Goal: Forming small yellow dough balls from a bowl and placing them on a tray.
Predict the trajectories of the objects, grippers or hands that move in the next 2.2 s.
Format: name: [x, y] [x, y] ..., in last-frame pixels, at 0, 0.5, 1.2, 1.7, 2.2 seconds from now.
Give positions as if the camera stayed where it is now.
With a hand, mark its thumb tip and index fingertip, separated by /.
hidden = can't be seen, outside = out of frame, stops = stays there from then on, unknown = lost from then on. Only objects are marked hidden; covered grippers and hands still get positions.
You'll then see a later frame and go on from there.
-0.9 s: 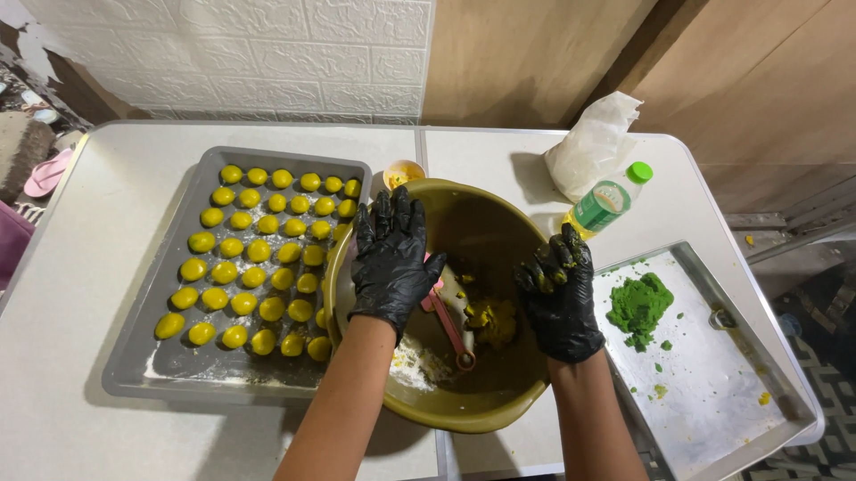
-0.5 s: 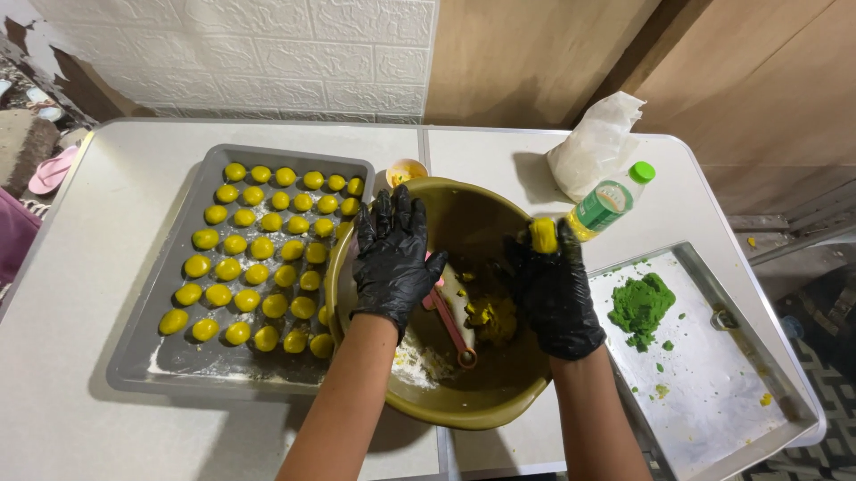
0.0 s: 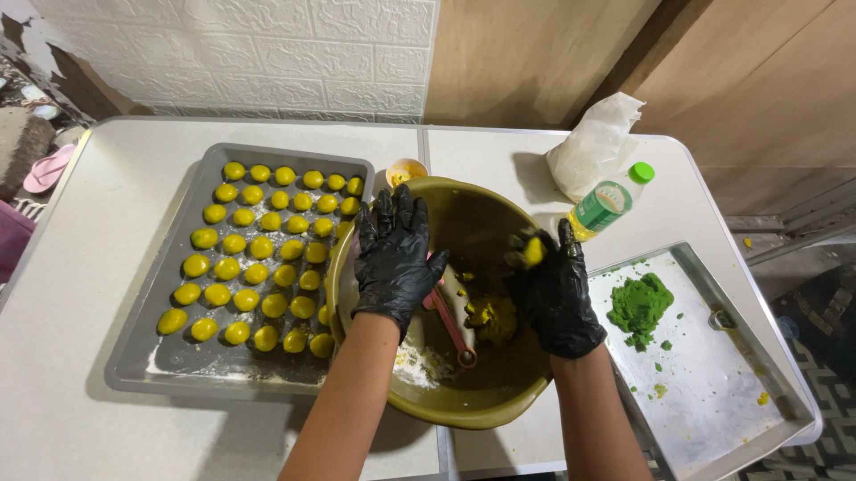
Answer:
small yellow dough ball: [532, 250] [449, 204] [383, 175] [445, 190] [457, 197]
pink plastic spatula: [444, 310] [444, 310] [438, 276] [496, 215] [485, 218]
left hand: [448, 249]/[421, 198] [476, 206]/[465, 190] [376, 163]/[370, 162] [450, 170]/[441, 161] [415, 192]/[465, 185]
right hand: [550, 217]/[538, 243] [495, 232]/[510, 190] [436, 265]/[436, 226] [492, 258]/[509, 222] [492, 263]/[490, 234]

